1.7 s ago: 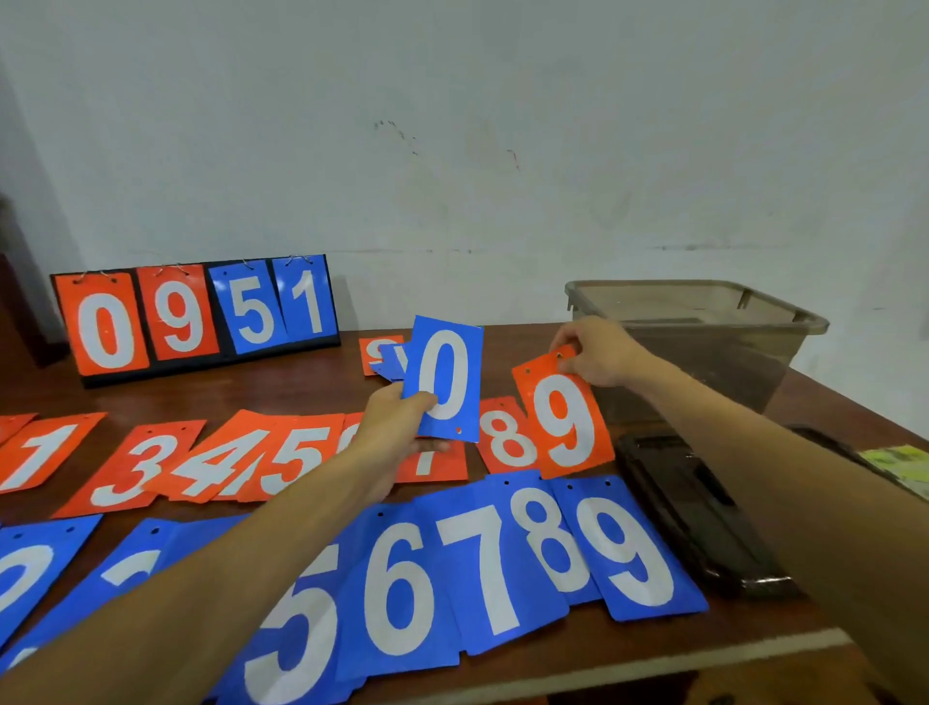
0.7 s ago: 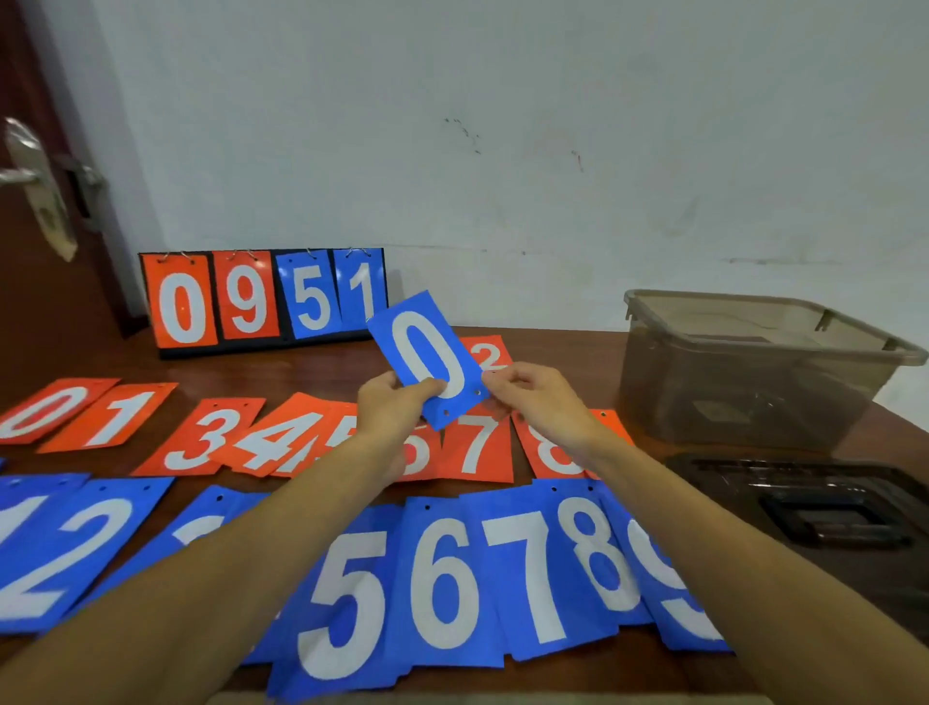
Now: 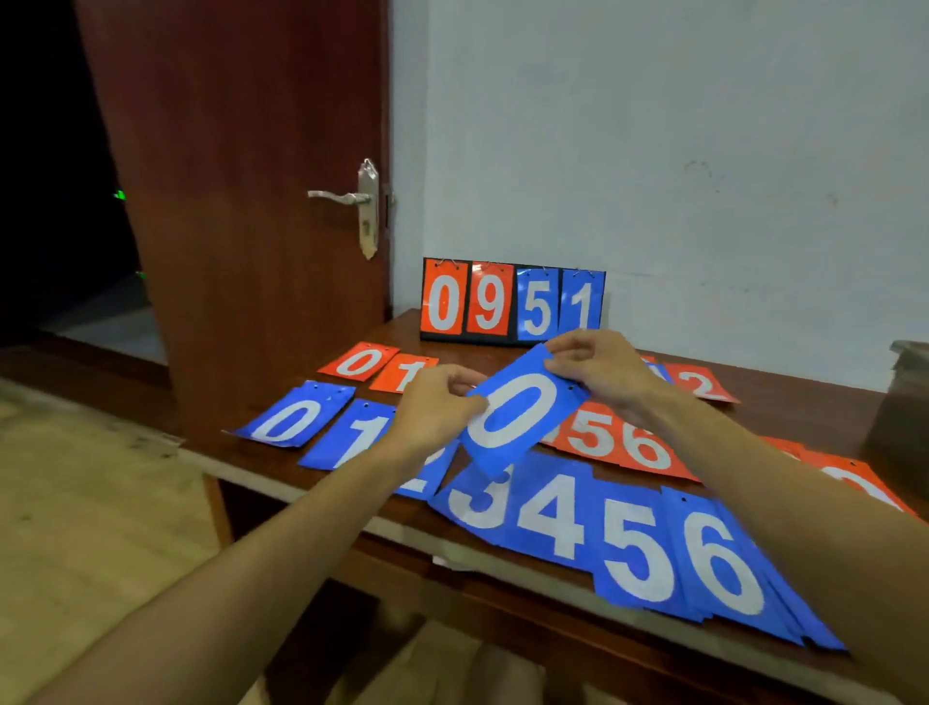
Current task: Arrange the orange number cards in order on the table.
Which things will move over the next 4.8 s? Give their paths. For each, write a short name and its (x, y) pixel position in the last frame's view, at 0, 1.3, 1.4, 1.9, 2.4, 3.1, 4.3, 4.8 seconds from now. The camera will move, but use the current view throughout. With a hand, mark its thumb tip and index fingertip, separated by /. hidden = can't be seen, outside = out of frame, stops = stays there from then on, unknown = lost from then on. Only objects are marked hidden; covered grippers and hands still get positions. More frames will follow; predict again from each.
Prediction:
blue 0 card: (514, 410) (268, 426) stops
orange 2 card: (698, 382) (698, 382) (698, 382) (698, 382) (694, 378) (646, 347) (485, 364) (427, 390)
blue 1 card: (658, 372) (658, 372) (658, 372) (658, 372) (658, 372) (595, 336) (367, 347) (395, 348)
left hand: (486, 393)/(486, 376) (383, 377)/(389, 373) (440, 374)/(446, 373) (621, 376)/(623, 379) (644, 397)/(646, 389) (640, 365)/(641, 352) (368, 355)/(361, 346) (392, 349)/(383, 338)
right hand: (545, 360)/(544, 352) (424, 376)/(423, 378) (479, 378)/(478, 381) (673, 393)/(680, 381) (692, 389)/(680, 382) (656, 405)/(643, 382) (514, 340)/(518, 338) (445, 371)/(448, 362)

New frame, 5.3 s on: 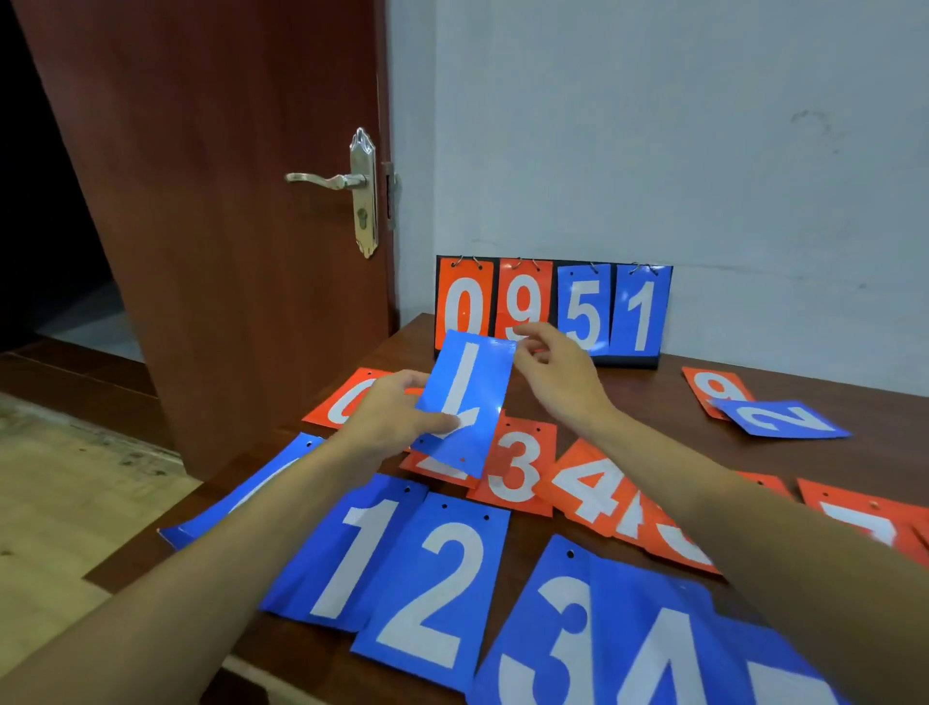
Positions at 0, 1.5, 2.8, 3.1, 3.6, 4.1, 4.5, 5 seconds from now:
blue 1 card: (463, 400) (356, 536) hidden hidden hidden hidden (367, 565) (367, 565)
blue 2 card: (781, 419) (781, 419) (755, 419) (749, 426) (808, 412) (814, 456) (772, 453) (744, 585)
orange 6 card: (718, 390) (718, 390) (718, 390) (742, 377) (840, 352) (760, 349) (718, 379) (762, 478)
left hand: (463, 418)/(446, 384) (336, 526)/(332, 472) (740, 403)/(715, 394) (743, 419)/(710, 382) (793, 373)/(787, 345) (861, 375)/(818, 373) (783, 441)/(767, 417) (778, 554)/(744, 474)
right hand: (514, 346)/(511, 330) (383, 480)/(393, 461) (760, 437)/(770, 412) (804, 441)/(768, 418) (846, 383)/(894, 281) (842, 431)/(854, 423) (803, 440)/(789, 444) (801, 456)/(794, 455)

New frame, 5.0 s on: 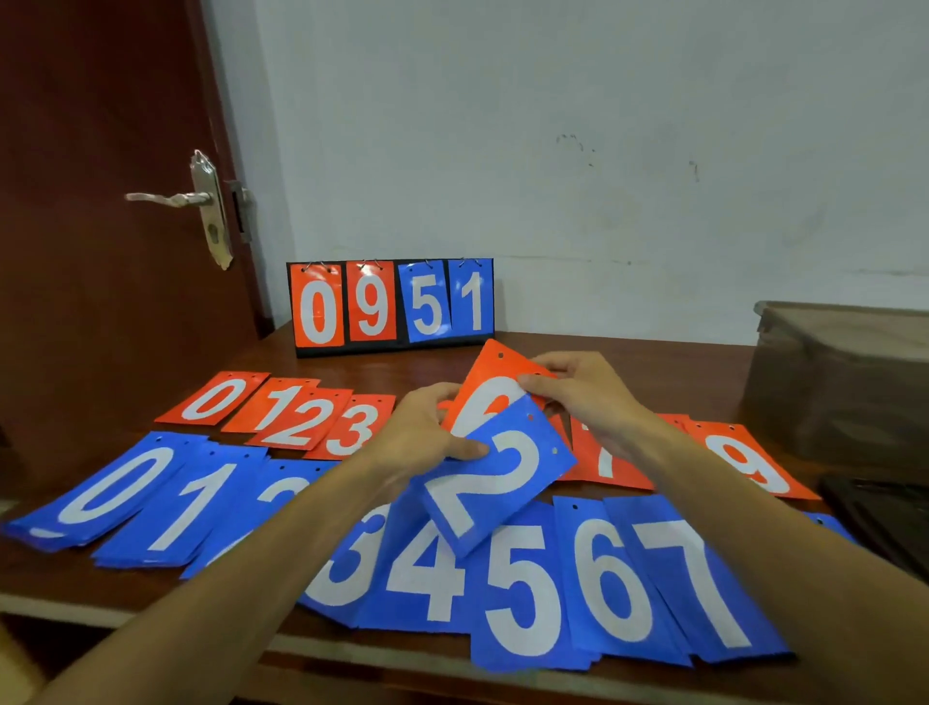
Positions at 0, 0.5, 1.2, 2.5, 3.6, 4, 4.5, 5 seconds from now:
blue 2 card: (491, 474) (459, 415) (499, 406) (338, 445) (271, 522) stops
orange 6 card: (496, 398) (554, 387) (553, 413) (541, 433) stops
left hand: (495, 443)/(482, 396) (454, 405)/(450, 390) (504, 392)/(484, 374) (319, 444)/(317, 420) (316, 413)/(324, 407) (370, 373)/(378, 366) (289, 347)/(293, 349) (153, 365)/(171, 364)
right hand: (517, 378)/(513, 378) (583, 351)/(581, 346) (568, 373)/(574, 362) (384, 397)/(390, 387) (374, 398)/(367, 399) (438, 367)/(428, 364) (372, 333)/(369, 336) (248, 334)/(255, 337)

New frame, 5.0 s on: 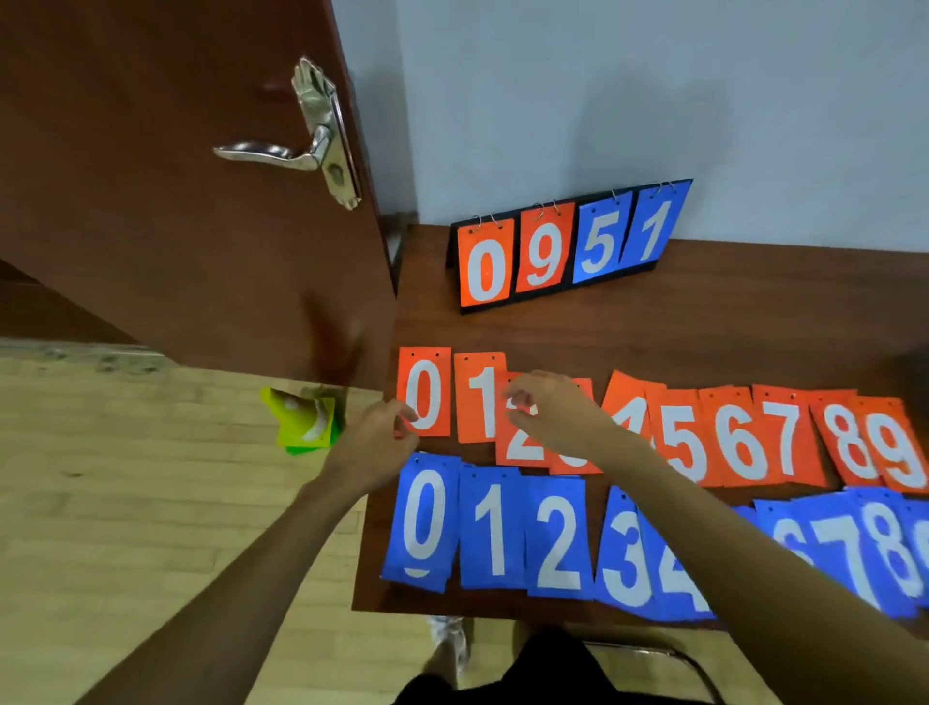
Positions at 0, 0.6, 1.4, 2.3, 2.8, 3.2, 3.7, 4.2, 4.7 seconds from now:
orange 2 card: (521, 432) (521, 432) (521, 432) (521, 432) (514, 412) (517, 402) (562, 422) (509, 411) (489, 402)
orange 0 card: (424, 391) (422, 389) (381, 350) (493, 362) hidden hidden hidden hidden hidden
orange 1 card: (480, 395) (478, 401) (457, 333) (509, 400) (438, 397) (473, 367) hidden hidden hidden
orange 3 card: (573, 451) (573, 451) (573, 451) (573, 451) (573, 451) (573, 451) (573, 451) (562, 428) (574, 406)
left hand: (414, 428)/(414, 410) (441, 393)/(388, 363) (379, 332)/(367, 330) (506, 372)/(498, 370) (434, 377)/(425, 374) (473, 368)/(473, 374) (559, 400)/(545, 395) (506, 393)/(485, 389) (483, 376)/(466, 375)
right hand: (510, 408)/(500, 393) (474, 391)/(479, 335) (473, 306)/(463, 300) (574, 352)/(571, 343) (525, 371)/(517, 356) (530, 356)/(525, 346) (615, 375)/(608, 367) (563, 413)/(573, 371) (596, 363)/(587, 353)

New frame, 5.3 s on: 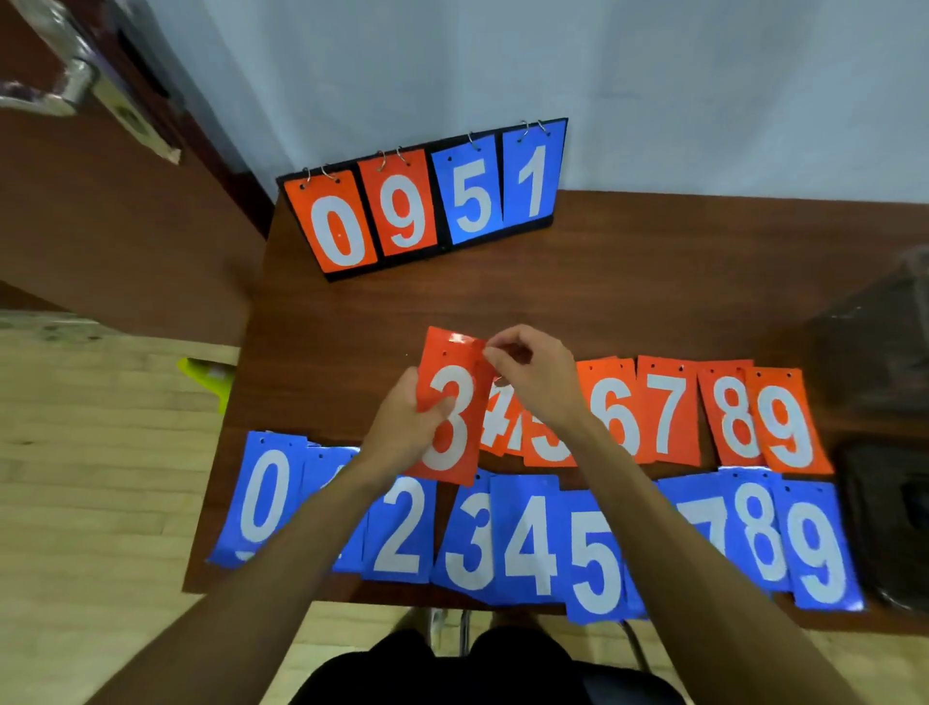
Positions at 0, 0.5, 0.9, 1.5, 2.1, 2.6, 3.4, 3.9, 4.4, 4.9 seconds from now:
orange 6 card: (614, 411) (614, 411) (614, 411) (614, 411) (614, 411) (614, 411) (614, 411) (610, 411) (591, 408) (622, 397)
orange 3 card: (449, 407) (432, 398) (377, 378) (435, 350) hidden hidden hidden hidden hidden hidden
orange 4 cards: (499, 417) (488, 420) (457, 383) (450, 444) (489, 418) (462, 391) (577, 364) hidden hidden hidden
orange 5 card: (549, 440) (549, 440) (549, 440) (549, 440) (552, 422) (535, 423) (605, 427) (549, 418) (504, 404) (562, 379)
left hand: (457, 386)/(442, 372) (435, 379)/(414, 366) (374, 356)/(357, 348) (457, 400)/(452, 387) (493, 394)/(466, 375) (460, 369)/(438, 356) (595, 384)/(594, 384) (550, 389)/(531, 381) (499, 377)/(485, 367) (562, 347)/(551, 339)
right hand: (489, 349)/(487, 344) (497, 393)/(502, 340) (469, 344)/(462, 333) (482, 392)/(477, 366) (557, 404)/(552, 357) (537, 394)/(530, 361) (632, 373)/(630, 356) (628, 385)/(620, 347) (585, 380)/(582, 350) (647, 360)/(637, 336)

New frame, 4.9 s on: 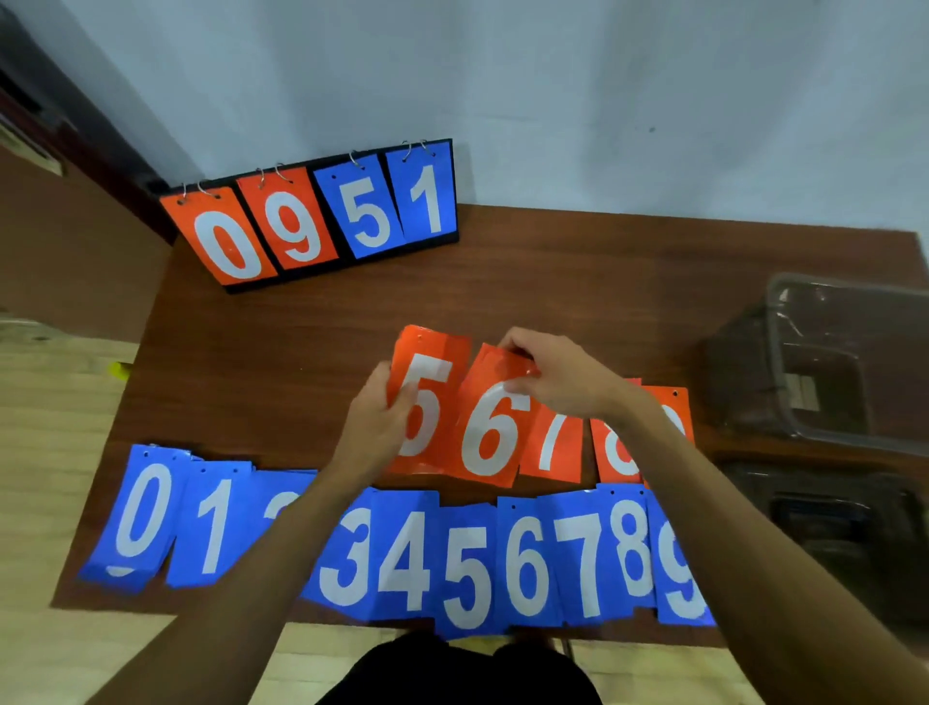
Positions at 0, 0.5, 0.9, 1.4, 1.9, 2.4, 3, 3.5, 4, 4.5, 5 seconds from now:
orange 9 card: (671, 411) (671, 411) (671, 411) (671, 411) (671, 411) (671, 411) (671, 411) (671, 411) (660, 442) (645, 434) (540, 438)
orange 6 card: (492, 417) (518, 470) (476, 443) (434, 415) hidden hidden hidden hidden hidden hidden hidden
orange 7 card: (555, 440) (555, 440) (552, 430) (534, 432) (567, 432) (562, 425) (478, 395) hidden hidden hidden hidden
orange 8 card: (617, 449) (617, 449) (617, 449) (617, 449) (617, 449) (622, 434) (575, 388) (591, 462) (597, 434) (536, 417) hidden
left hand: (416, 370)/(415, 360) (530, 444)/(513, 417) (476, 422)/(458, 402) (430, 392)/(413, 375) (559, 392)/(557, 388) (567, 406)/(555, 391) (479, 379)/(466, 362) (601, 441)/(572, 414) (599, 415)/(573, 396) (532, 401)/(512, 384) (546, 403)/(523, 381)
right hand: (502, 383)/(492, 360) (530, 417)/(529, 389) (559, 422)/(556, 365) (538, 395)/(530, 377) (585, 393)/(584, 373) (619, 415)/(610, 368) (592, 363)/(580, 340) (606, 397)/(601, 383) (648, 434)/(652, 379) (645, 376)/(641, 373) (551, 368)/(554, 357)

